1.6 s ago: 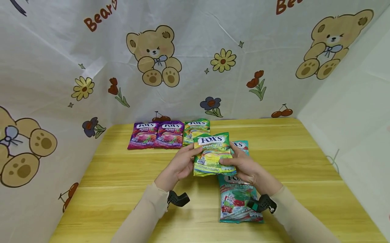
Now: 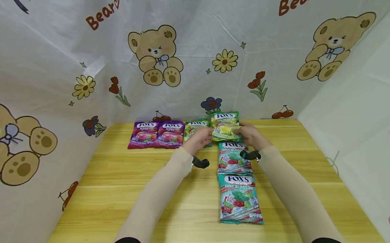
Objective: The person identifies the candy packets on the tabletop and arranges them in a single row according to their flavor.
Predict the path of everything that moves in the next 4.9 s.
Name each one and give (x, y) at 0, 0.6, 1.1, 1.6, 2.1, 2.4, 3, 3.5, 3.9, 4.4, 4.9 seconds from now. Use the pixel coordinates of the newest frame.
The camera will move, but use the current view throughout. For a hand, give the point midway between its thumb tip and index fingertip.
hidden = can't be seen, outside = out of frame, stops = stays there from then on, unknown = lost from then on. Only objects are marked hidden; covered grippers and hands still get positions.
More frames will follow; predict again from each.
teal Fox's Mint Blossom candy packet: (233, 158) (233, 158) (233, 158) (233, 158) (233, 158) (233, 158) (238, 157) (240, 156) (242, 154) (246, 142) (252, 130)
left hand: (214, 129) (213, 130) (210, 130) (210, 136) (214, 145) (217, 149) (224, 153) (230, 154) (229, 150) (234, 140) (242, 138)
right hand: (236, 126) (236, 129) (237, 130) (248, 135) (252, 145) (251, 150) (249, 154) (249, 155) (250, 154) (256, 140) (262, 129)

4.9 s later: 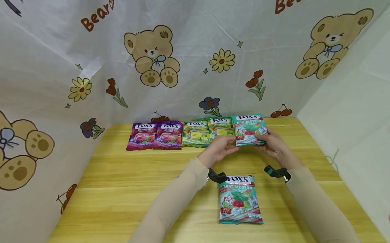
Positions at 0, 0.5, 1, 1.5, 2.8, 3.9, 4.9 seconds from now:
left hand: (240, 137) (239, 137) (240, 137) (238, 138) (231, 148) (218, 165) (222, 188)
right hand: (261, 129) (261, 127) (260, 127) (262, 130) (267, 144) (259, 171) (258, 187)

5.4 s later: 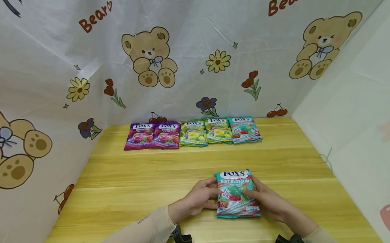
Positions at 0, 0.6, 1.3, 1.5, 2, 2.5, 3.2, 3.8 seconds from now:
teal Fox's Mint Blossom candy packet: (237, 194) (241, 181) (249, 162) (253, 159) (262, 147) (270, 134) (273, 128) (271, 129)
left hand: (223, 185) (227, 176) (236, 158) (241, 155) (251, 148) (258, 145) (265, 138) (265, 140)
right hand: (249, 181) (252, 176) (261, 166) (263, 162) (270, 150) (278, 136) (280, 128) (282, 127)

